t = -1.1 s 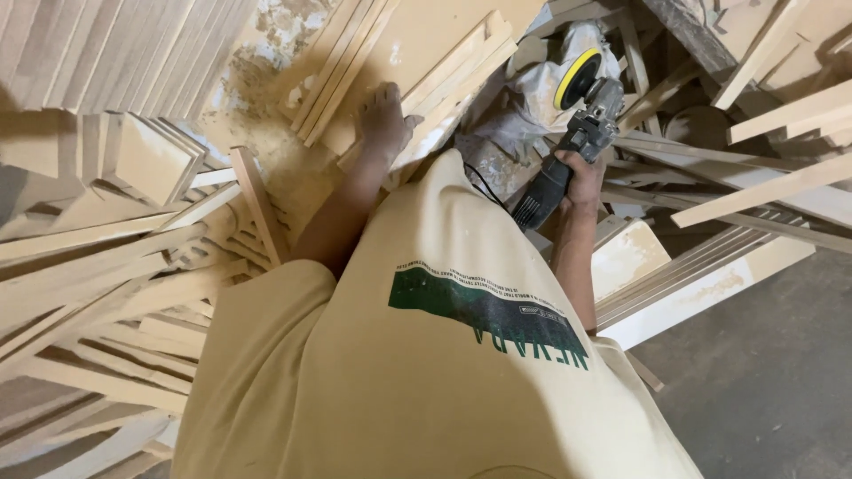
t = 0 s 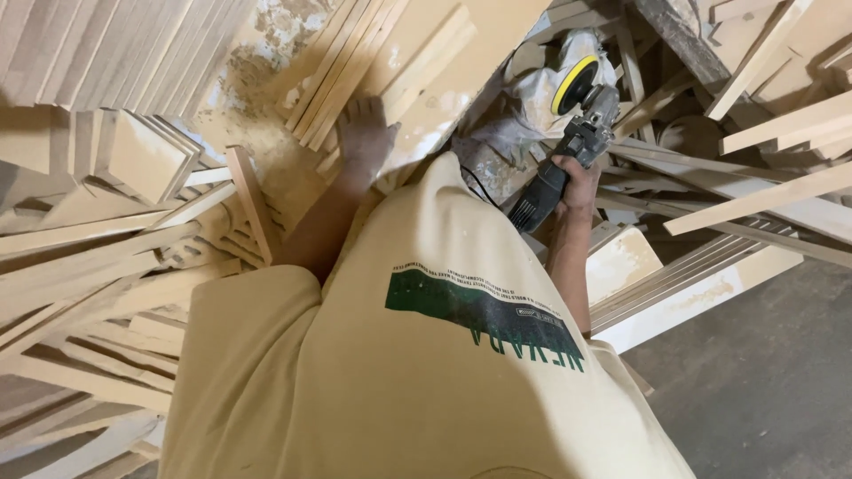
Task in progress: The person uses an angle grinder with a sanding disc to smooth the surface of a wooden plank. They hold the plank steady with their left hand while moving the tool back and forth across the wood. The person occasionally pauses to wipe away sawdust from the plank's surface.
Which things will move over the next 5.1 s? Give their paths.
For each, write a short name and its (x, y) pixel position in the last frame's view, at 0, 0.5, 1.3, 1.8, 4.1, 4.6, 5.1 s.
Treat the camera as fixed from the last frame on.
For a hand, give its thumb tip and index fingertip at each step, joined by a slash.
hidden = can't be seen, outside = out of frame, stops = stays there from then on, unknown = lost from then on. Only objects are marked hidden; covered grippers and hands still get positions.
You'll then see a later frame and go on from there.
angle grinder with yellow sanding disc: (570, 144) (568, 142) (569, 116) (547, 105) (607, 147) (609, 175) (599, 171)
bundle of narrow wooden slats: (379, 82) (363, 62) (321, 123) (302, 229) hidden (243, 231) (243, 231)
bundle of pale wooden planks: hidden hidden hidden hidden hidden (408, 19) (394, 78)
left hand: (400, 128)/(376, 105) (374, 97)/(381, 84) (361, 138)/(292, 118) (331, 240)/(291, 241) unknown
right hand: (554, 155)/(560, 151) (552, 156)/(559, 150) (560, 127)/(554, 122) (541, 121)/(527, 106) (602, 145)/(599, 135) (609, 171)/(606, 159) (597, 172)/(591, 156)

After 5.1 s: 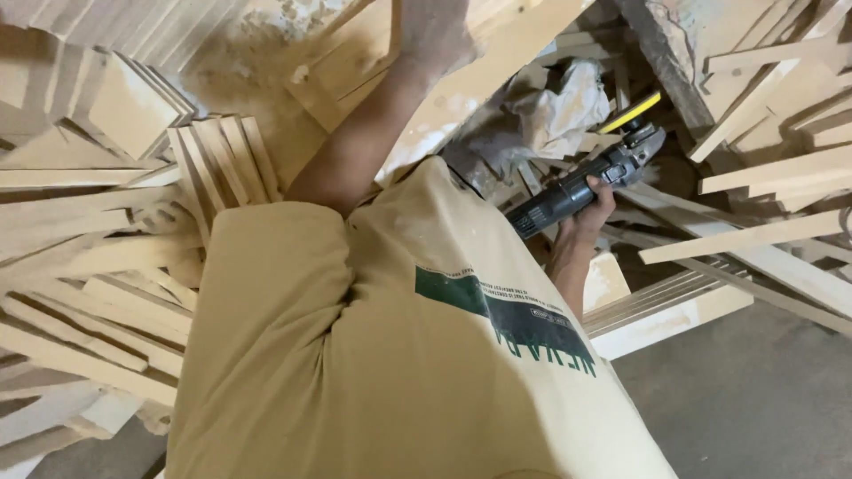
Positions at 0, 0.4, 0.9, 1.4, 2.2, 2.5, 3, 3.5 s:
angle grinder with yellow sanding disc: (592, 177) (585, 165) (524, 100) (485, 66) (528, 49) (453, 89) (437, 110) (459, 110)
bundle of pale wooden planks: (406, 53) (405, 77) (387, 83) (394, 89) (396, 86) (397, 85) (404, 89) (407, 90)
left hand: (460, 31)/(460, 15) (452, 103)/(429, 25) (373, 80)/(349, 53) (373, 86)/(358, 60) (374, 88)/(358, 62) (368, 85)/(355, 60) (372, 86)/(358, 64) (372, 86)/(360, 69)
right hand: (591, 176)/(586, 162) (582, 169)/(578, 160) (512, 127)/(520, 118) (457, 95)/(482, 67) (516, 81)/(527, 56) (468, 124)/(467, 83) (456, 144)/(447, 91) (476, 143)/(474, 114)

